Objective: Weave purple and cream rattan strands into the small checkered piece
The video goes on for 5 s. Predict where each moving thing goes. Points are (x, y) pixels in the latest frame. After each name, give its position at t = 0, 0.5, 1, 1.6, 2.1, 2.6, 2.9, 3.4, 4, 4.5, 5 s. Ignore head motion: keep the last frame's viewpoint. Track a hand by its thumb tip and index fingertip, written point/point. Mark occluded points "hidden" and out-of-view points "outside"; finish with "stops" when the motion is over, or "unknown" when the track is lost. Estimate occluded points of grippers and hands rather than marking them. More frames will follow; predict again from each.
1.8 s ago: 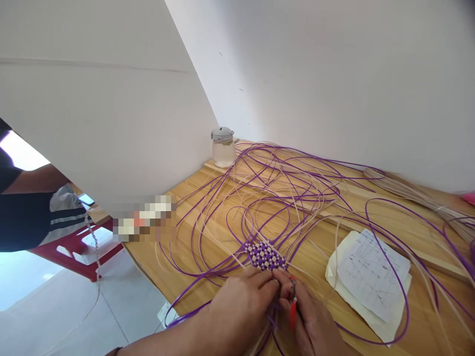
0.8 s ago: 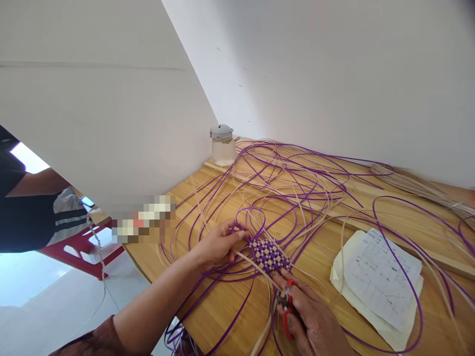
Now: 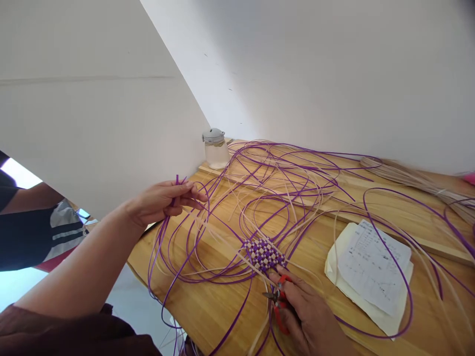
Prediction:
red-handled scissors: (278, 298) (274, 305) (282, 309) stops
purple and cream checkered woven piece: (263, 255) (262, 256) (267, 262) (271, 262) (275, 262) (273, 262) (273, 262) (274, 261) (267, 260) (274, 262) (273, 265)
pair of purple rattan strands: (165, 222) (168, 215) (256, 232) (268, 232) (272, 240) (275, 238) (276, 240) (273, 235) (268, 208) (282, 234) (284, 245)
left hand: (198, 188)/(194, 196) (202, 170)/(208, 170) (277, 237)/(275, 246) (276, 239)/(280, 243) (276, 243)/(284, 243) (280, 238)/(281, 249) (280, 241)/(284, 248) (276, 236)/(278, 246) (278, 211)/(284, 211) (286, 238)/(285, 248) (284, 244)/(281, 257)
right hand: (282, 304)/(275, 291) (280, 307)/(274, 303) (287, 311)/(283, 313) (287, 313)/(289, 319) (291, 313)/(289, 319) (290, 316)/(289, 319) (289, 314)/(290, 319) (290, 316)/(288, 318) (292, 320)/(296, 324) (289, 316)/(293, 320) (287, 317)/(292, 322)

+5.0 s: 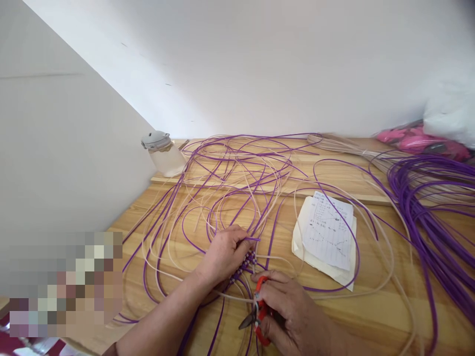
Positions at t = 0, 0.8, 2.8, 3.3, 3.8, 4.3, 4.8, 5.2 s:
red-handled scissors: (258, 312) (261, 311) hidden hidden hidden (309, 243) stops
purple and cream checkered woven piece: (246, 262) (239, 262) (230, 260) stops
pair of purple rattan strands: (251, 239) (234, 222) (197, 213) (183, 208) (187, 208) (190, 210) stops
left hand: (251, 239)/(251, 252) (237, 220)/(241, 236) (200, 209)/(216, 210) (184, 203)/(202, 203) (187, 203)/(204, 203) (192, 203)/(208, 204) stops

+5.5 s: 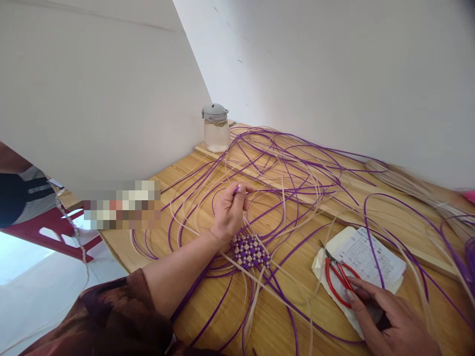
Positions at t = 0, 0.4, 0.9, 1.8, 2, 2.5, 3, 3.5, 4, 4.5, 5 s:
left hand: (244, 185)/(253, 192) (244, 185)/(254, 192) (245, 187)/(255, 193) (249, 189)/(258, 196) (250, 189)/(259, 196) (250, 190)/(259, 197) stops

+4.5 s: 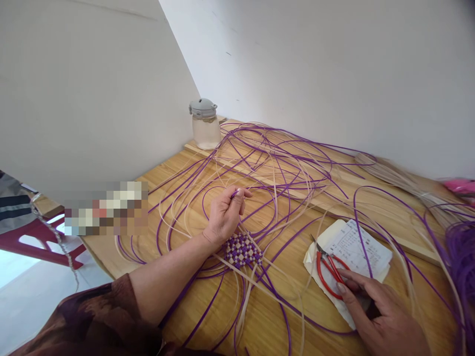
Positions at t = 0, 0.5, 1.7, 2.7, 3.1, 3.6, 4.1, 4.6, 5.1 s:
pair of purple rattan strands: (235, 193) (234, 193) (235, 193) (235, 193) (235, 193) (235, 193) (235, 193) (248, 202) (251, 237)
left hand: (242, 190)/(251, 196) (242, 190)/(251, 196) (242, 190)/(251, 196) (243, 190)/(251, 196) (243, 190)/(251, 196) (242, 190)/(251, 196) (242, 190)/(251, 195) (254, 201)/(253, 214) (251, 270)/(256, 239)

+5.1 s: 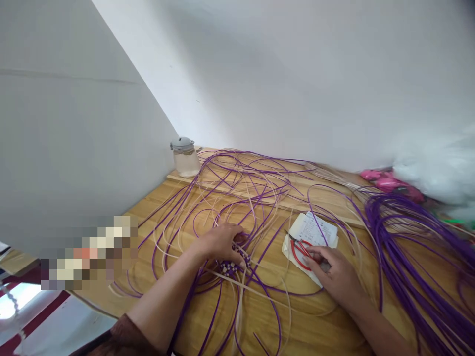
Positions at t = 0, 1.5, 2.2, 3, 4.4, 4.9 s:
red-handled scissors: (301, 250) (321, 246) stops
purple and cream checkered woven piece: (232, 264) (252, 256) (253, 264) (250, 273) stops
pair of purple rattan strands: (239, 240) (240, 250) (269, 286) (257, 258) (277, 250) (277, 249)
left hand: (244, 265)/(243, 241) (249, 260)/(240, 246) (256, 276)/(258, 274) (247, 250)/(259, 245) (257, 256)/(259, 251) (256, 256)/(258, 245)
right hand: (308, 257)/(307, 249) (262, 280)/(266, 279) (282, 289)/(287, 301) (272, 276)/(257, 263) (298, 244)/(294, 261) (297, 242)/(291, 252)

